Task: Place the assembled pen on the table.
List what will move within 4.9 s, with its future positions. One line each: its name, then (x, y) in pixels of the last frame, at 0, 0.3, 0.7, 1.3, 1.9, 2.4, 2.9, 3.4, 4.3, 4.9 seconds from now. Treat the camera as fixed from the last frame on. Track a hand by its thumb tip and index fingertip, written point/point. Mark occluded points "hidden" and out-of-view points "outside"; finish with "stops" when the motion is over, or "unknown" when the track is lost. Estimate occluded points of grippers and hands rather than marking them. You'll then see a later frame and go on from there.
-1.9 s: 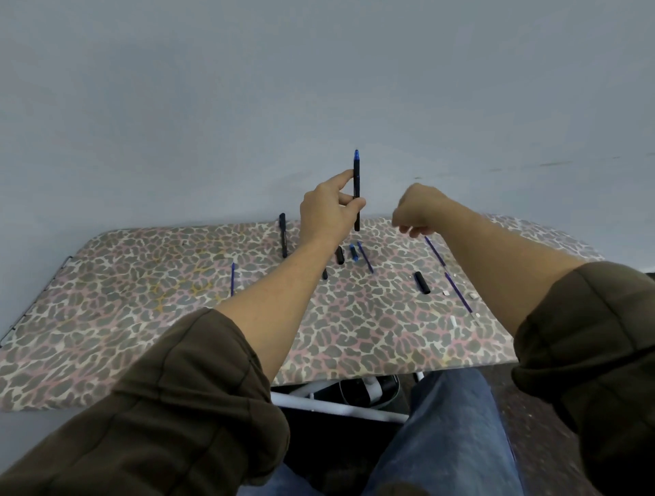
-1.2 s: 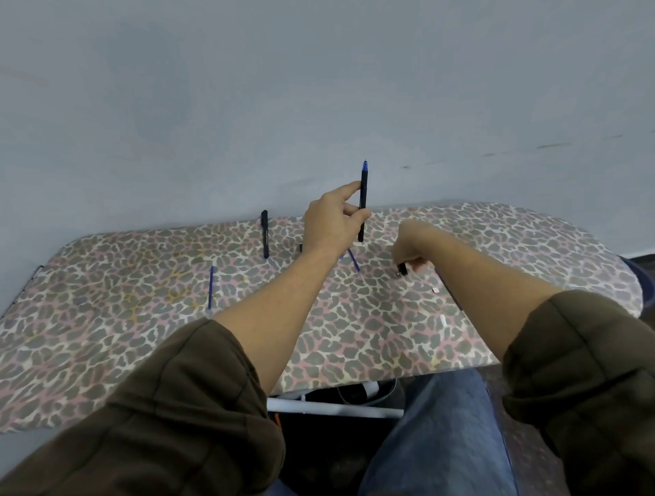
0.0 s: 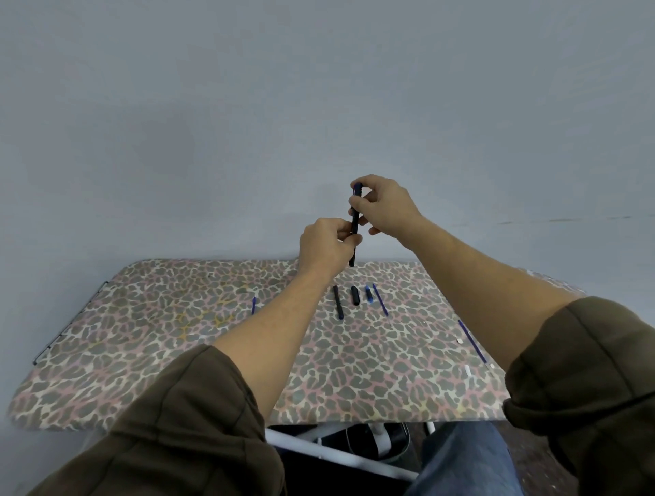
black pen with blue tip: (354, 227) (344, 223) (340, 219) (312, 226) (311, 254) (312, 271) (311, 271) (311, 276) stops
black pen cap: (357, 195) (343, 192) (338, 189) (310, 198) (311, 233) (310, 256) stops
black pen barrel: (338, 302) (338, 302) (338, 302) (338, 302) (338, 302) (338, 302) (338, 302) (337, 303) (273, 234) (218, 239)
left hand: (355, 236)/(354, 231) (349, 230)/(347, 232) (345, 226)/(344, 231) (319, 234)/(317, 240) (285, 255)/(285, 248) (280, 257)/(280, 253) (279, 256)/(278, 252) (293, 256)/(295, 250) (280, 235)/(280, 234) (224, 243)/(224, 239)
right hand: (355, 203)/(353, 185) (345, 214)/(346, 173) (343, 208)/(338, 176) (315, 226)/(317, 226) (323, 254)/(319, 256) (320, 264)/(321, 264) (320, 267)/(318, 267) (339, 281)/(339, 284) (270, 230)/(276, 233) (258, 249)/(257, 255)

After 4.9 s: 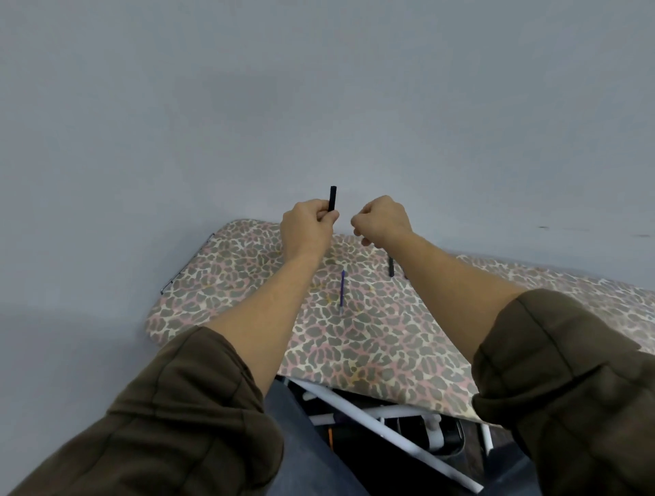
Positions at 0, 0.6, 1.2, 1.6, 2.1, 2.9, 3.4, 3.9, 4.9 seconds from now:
black pen barrel: (332, 208) (332, 225) (350, 220) (384, 220) (394, 215) (399, 221) (411, 232) (415, 232) (416, 225)
blue ink refill: (342, 291) (341, 295) (380, 203) (411, 152) (415, 157) (410, 192) (422, 204) (427, 202) (433, 191)
black and blue pen tip section: (462, 287) (462, 287) (462, 287) (462, 287) (462, 287) (462, 287) (462, 287) (455, 253) (436, 164)
left hand: (335, 212)/(334, 208) (335, 230)/(333, 224) (353, 224)/(349, 195) (385, 226)/(383, 194) (394, 221)/(395, 189) (403, 227)/(398, 192) (414, 237)/(411, 204) (416, 236)/(416, 203) (418, 229)/(418, 193)
right hand: (364, 223)/(360, 229) (341, 284)/(347, 282) (386, 212)/(382, 209) (411, 165)/(408, 151) (411, 172)/(408, 161) (433, 199)/(426, 207) (468, 277)/(465, 278) (474, 267)/(470, 266) (439, 160)/(437, 160)

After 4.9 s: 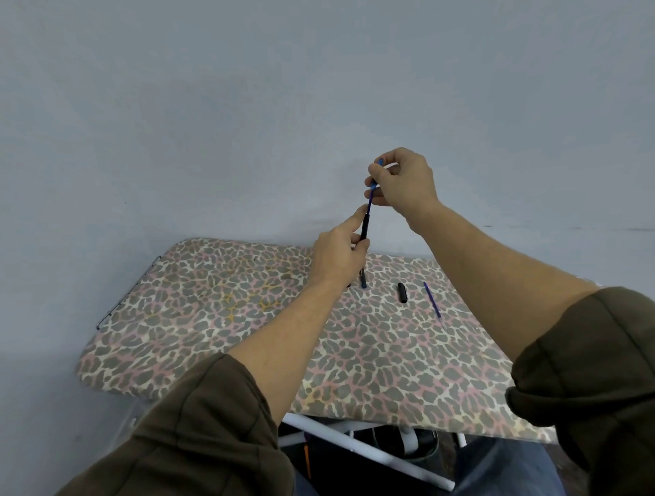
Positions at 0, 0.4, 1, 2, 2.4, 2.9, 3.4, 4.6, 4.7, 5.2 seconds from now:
black and blue pen tip section: (377, 174) (372, 183) (365, 194) (363, 191) (364, 191) (366, 190) (369, 191) (371, 191) (369, 192) (374, 210)
left hand: (365, 239)/(362, 204) (365, 238)/(360, 202) (365, 235)/(364, 220) (363, 229)/(363, 215) (363, 229)/(363, 216) (364, 228)/(364, 214) (367, 228)/(366, 214) (366, 230)/(365, 217) (369, 231)/(366, 210) (374, 246)/(366, 206)
right hand: (378, 170)/(377, 170) (373, 180)/(370, 179) (365, 201)/(364, 193) (353, 194)/(368, 200) (359, 191)/(367, 197) (365, 192)/(364, 197) (361, 190)/(373, 197) (361, 191)/(373, 202) (360, 181)/(373, 199) (411, 261)/(408, 266)

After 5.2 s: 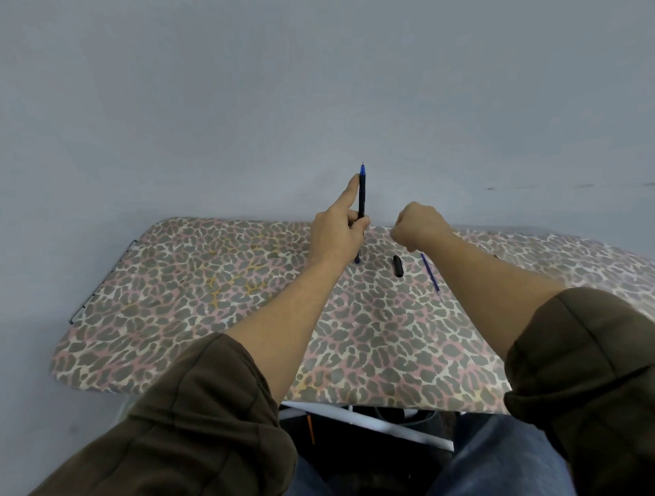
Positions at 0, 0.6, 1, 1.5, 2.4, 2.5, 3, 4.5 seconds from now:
black pen barrel: (361, 215) (364, 226) (368, 225) (375, 216) (369, 204) (371, 204) (374, 198) (373, 250)
black and blue pen tip section: (362, 178) (366, 193) (371, 190) (381, 177) hidden hidden hidden hidden
black pen cap: (398, 266) (391, 242) (385, 158) (392, 144) (373, 153) (375, 153) (387, 150) (368, 221)
left hand: (365, 218)/(355, 174) (368, 228)/(357, 187) (371, 229)/(364, 184) (378, 223)/(372, 174) (370, 208)/(373, 208) (372, 207)/(374, 206) (376, 204)/(378, 200) (336, 222)/(340, 219)
right hand: (407, 232)/(403, 238) (391, 234)/(390, 236) (387, 156)/(384, 150) (392, 141)/(388, 135) (366, 185)/(368, 129) (370, 182)/(369, 130) (379, 179)/(386, 134) (378, 232)/(379, 234)

